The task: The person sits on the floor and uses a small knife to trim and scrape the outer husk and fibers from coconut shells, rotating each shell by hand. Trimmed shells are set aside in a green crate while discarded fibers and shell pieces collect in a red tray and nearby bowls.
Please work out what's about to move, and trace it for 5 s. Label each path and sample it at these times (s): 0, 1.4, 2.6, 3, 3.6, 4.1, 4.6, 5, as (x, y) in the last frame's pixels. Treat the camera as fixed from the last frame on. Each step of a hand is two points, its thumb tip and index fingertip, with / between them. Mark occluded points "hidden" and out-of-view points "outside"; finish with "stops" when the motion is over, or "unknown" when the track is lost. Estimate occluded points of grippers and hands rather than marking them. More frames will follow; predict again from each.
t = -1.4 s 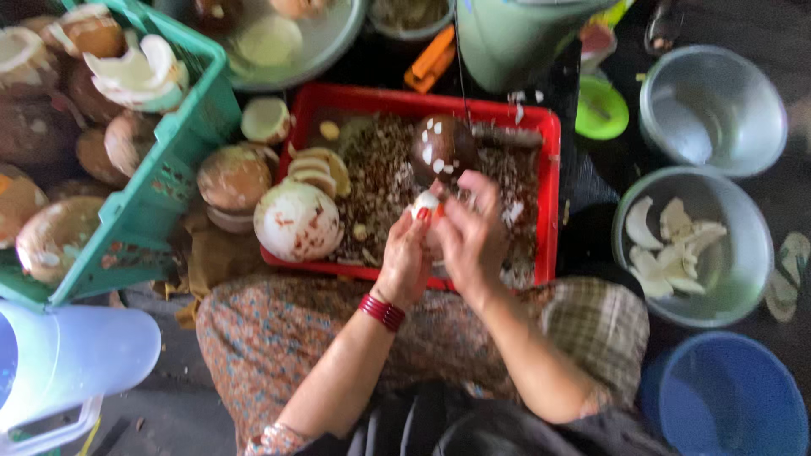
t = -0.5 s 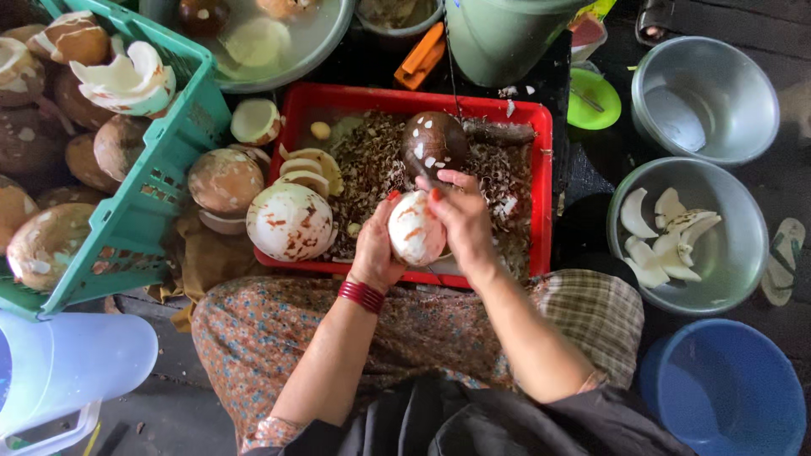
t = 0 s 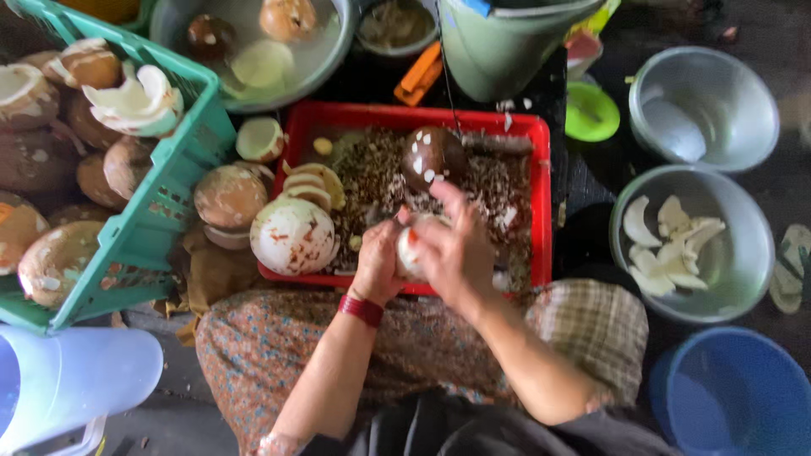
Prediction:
peeled white coconut piece: (416, 248) (441, 229) (400, 205) (395, 200) (406, 213) (416, 220) (318, 125) (287, 91)
large chopping knife: (497, 143) (497, 143) (461, 128) (445, 146) (478, 177) (495, 194) stops
left hand: (398, 215)/(417, 216) (433, 258)/(441, 244) (382, 213)/(379, 213) (380, 204)/(372, 203) (387, 212)/(381, 210) (396, 219)/(405, 209) (308, 120)/(309, 117) (290, 98)/(290, 95)
right hand: (427, 229)/(418, 210) (467, 220)/(453, 210) (479, 186)/(480, 176) (439, 226)/(440, 210) (471, 190)/(474, 171) (435, 208)/(429, 199) (349, 67)/(349, 51) (325, 90)/(329, 92)

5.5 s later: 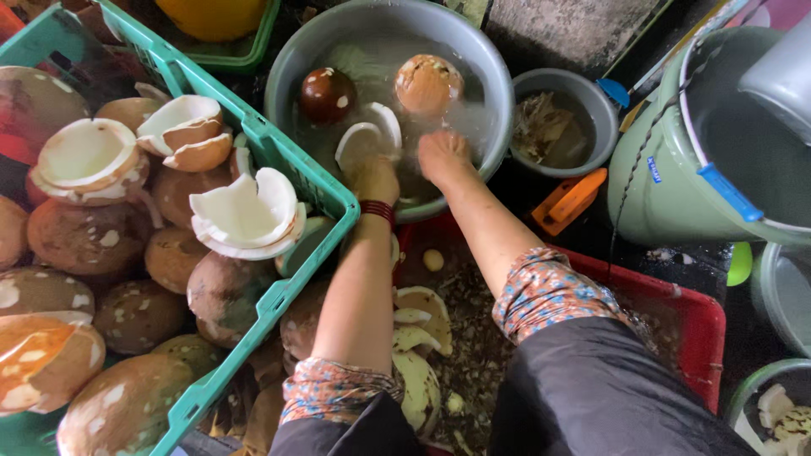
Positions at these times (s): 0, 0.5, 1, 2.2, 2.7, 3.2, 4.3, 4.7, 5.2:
peeled white coconut piece: (367, 139) (404, 175) (538, 343) hidden hidden hidden outside stops
peeled white coconut piece: (479, 200) (457, 186) (639, 431) hidden hidden hidden outside stops
dark brown-skinned coconut piece: (380, 139) (380, 139) (380, 139) (380, 139) (361, 145) (461, 243) (531, 400) (511, 450) (511, 450)
light brown-skinned coconut piece: (368, 248) (368, 248) (368, 248) (368, 248) (368, 248) (368, 248) (368, 248) (368, 239) (558, 408)
left hand: (391, 160)/(387, 161) (406, 172)/(394, 140) (543, 345)/(544, 302) (489, 316)/(483, 272) (429, 297)/(416, 259) (445, 298)/(434, 257) (507, 375)/(501, 351) (378, 227)/(371, 217) (497, 357)/(494, 296)
right hand: (429, 155)/(429, 155) (447, 159)/(442, 162) (536, 336)/(544, 304) (512, 205)/(500, 188) (363, 153)/(364, 140) (522, 199)/(494, 190) (579, 401)/(579, 358) (579, 412)/(579, 371) (607, 361)/(589, 341)

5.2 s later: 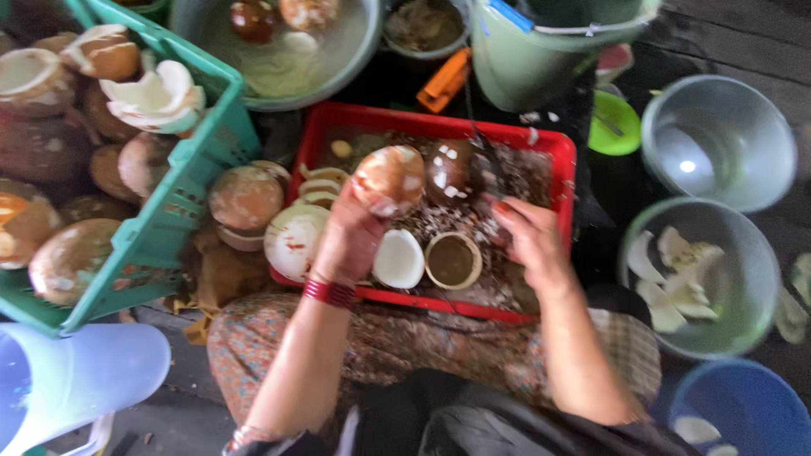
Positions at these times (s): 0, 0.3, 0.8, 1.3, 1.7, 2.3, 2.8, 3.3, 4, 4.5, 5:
small dark-handled peeling knife: (488, 181) (471, 203) (444, 216) (420, 227) (450, 201) (475, 196) (477, 192) (479, 187) hidden hidden hidden
light brown-skinned coconut piece: (388, 180) (444, 243) (439, 264) (460, 245) (458, 261) (462, 257) (457, 254) (454, 242) (454, 259) (441, 255) (438, 243)
left hand: (387, 202)/(385, 162) (456, 258)/(451, 227) (465, 268)/(466, 244) (417, 263)/(455, 243) (422, 256)/(451, 238) (467, 272)/(466, 243) (426, 260)/(454, 241) (459, 268)/(453, 234) (461, 275)/(462, 242) (465, 275)/(471, 245) (452, 252)/(439, 221)
right hand: (502, 217)/(491, 209) (466, 229)/(459, 214) (459, 246)/(452, 224) (455, 240)/(459, 230) (459, 232)/(460, 227) (461, 234)/(455, 228) (458, 228)/(456, 214) (489, 215)/(470, 203) (457, 235)/(466, 217) (450, 237)/(448, 219) (808, 244)/(778, 233)

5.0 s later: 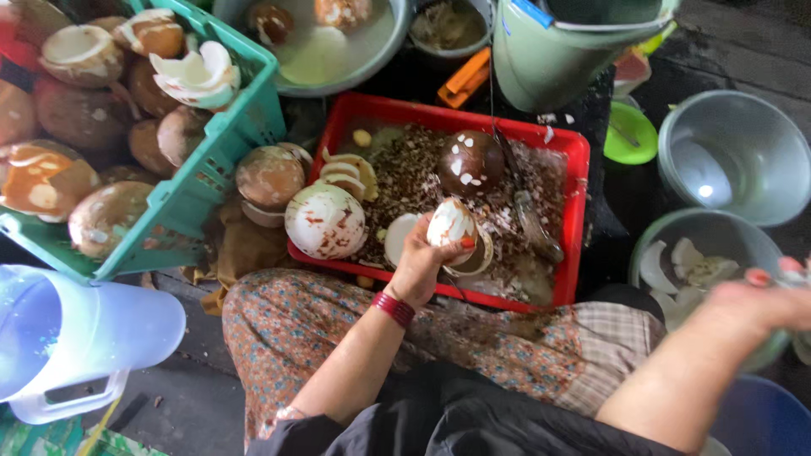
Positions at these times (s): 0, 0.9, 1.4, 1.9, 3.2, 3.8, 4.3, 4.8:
small dark-handled peeling knife: hidden (432, 211) (448, 205) (463, 200) (469, 184) (416, 214) (480, 184) (433, 206)
light brown-skinned coconut piece: (451, 227) (442, 242) (458, 247) (451, 233) (450, 240) (444, 237) (448, 230) (441, 235)
left hand: (464, 244)/(453, 215) (460, 263)/(463, 233) (460, 268)/(467, 234) (465, 258)/(455, 223) (463, 260)/(459, 225) (464, 251)/(451, 240) (463, 252)/(456, 217) (463, 258)/(454, 219)
right hand: outside/(795, 243) (468, 218)/(469, 196) (472, 214)/(473, 207) (468, 217)/(458, 209) (473, 214)/(458, 195) (454, 227)/(452, 203) (480, 205)/(472, 194) (459, 220)/(460, 210)

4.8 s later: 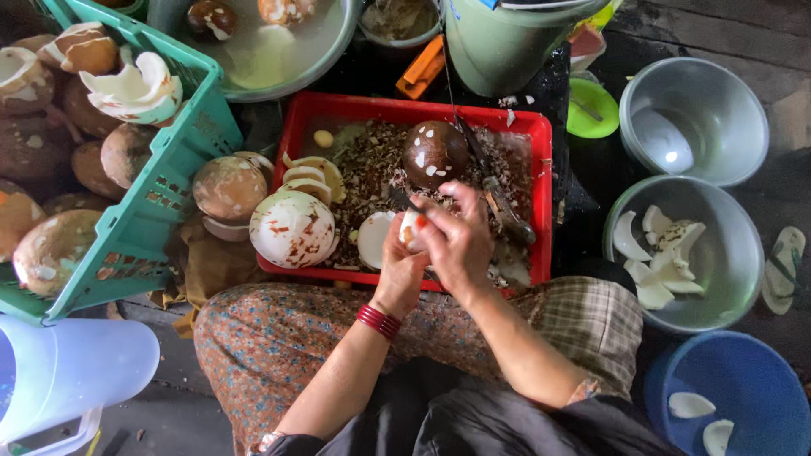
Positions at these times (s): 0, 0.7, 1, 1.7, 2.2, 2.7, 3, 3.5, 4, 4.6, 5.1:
small dark-handled peeling knife: (403, 200) (396, 214) (396, 211) (401, 204) (446, 176) (432, 179) (434, 184) (438, 192) (446, 178) (430, 213) (409, 216)
left hand: (438, 250)/(426, 211) (438, 242)/(433, 215) (438, 243)/(437, 220) (402, 240)/(432, 224) (437, 242)/(421, 215) (434, 254)/(427, 221) (451, 258)/(447, 219) (427, 250)/(424, 214) (428, 251)/(429, 210) (388, 212)/(409, 206) (391, 215)/(412, 216)
right hand: (430, 213)/(431, 202) (427, 214)/(426, 196) (427, 219)/(424, 201) (437, 214)/(437, 205) (456, 199)/(442, 192) (431, 207)/(423, 195) (432, 214)/(428, 204) (429, 211)/(429, 209) (455, 206)/(442, 193) (430, 224)/(426, 208) (427, 213)/(429, 197)

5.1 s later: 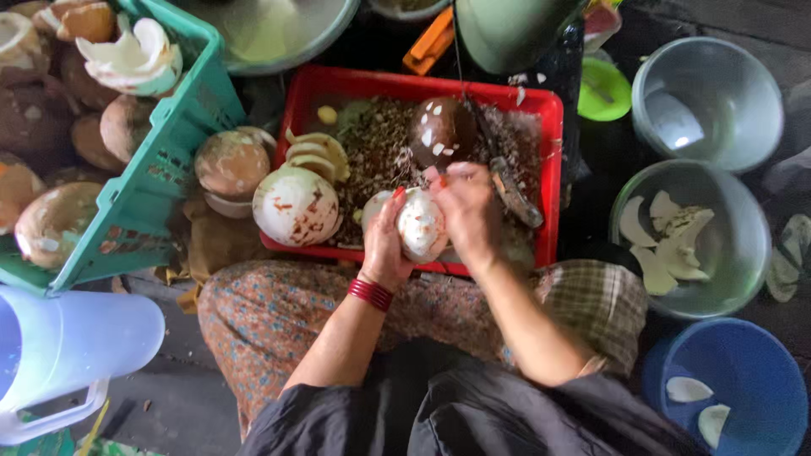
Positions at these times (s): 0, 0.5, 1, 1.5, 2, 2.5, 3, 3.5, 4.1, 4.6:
small dark-handled peeling knife: (414, 196) (393, 199) (408, 168) (436, 168) (445, 174) (438, 158) (439, 162) (441, 161) (416, 175) (452, 155)
light brown-skinned coconut piece: (421, 225) (402, 234) (412, 237) (409, 219) (427, 214) (426, 216) (419, 205) (425, 198) (420, 214) (420, 203)
left hand: (394, 195)/(417, 196) (384, 194)/(406, 195) (394, 197)/(419, 204) (384, 190)/(419, 190) (439, 235)/(431, 207) (438, 225)/(424, 215) (442, 221)/(425, 203) (438, 214)/(427, 198) (434, 228)/(426, 193) (429, 225)/(422, 200)
right hand: (432, 193)/(434, 177) (420, 206)/(421, 181) (423, 212)/(413, 193) (450, 190)/(432, 190) (442, 190)/(436, 185) (435, 193)/(430, 186) (453, 185)/(445, 177) (458, 184)/(447, 176) (445, 184)/(443, 169) (453, 179)/(442, 169)

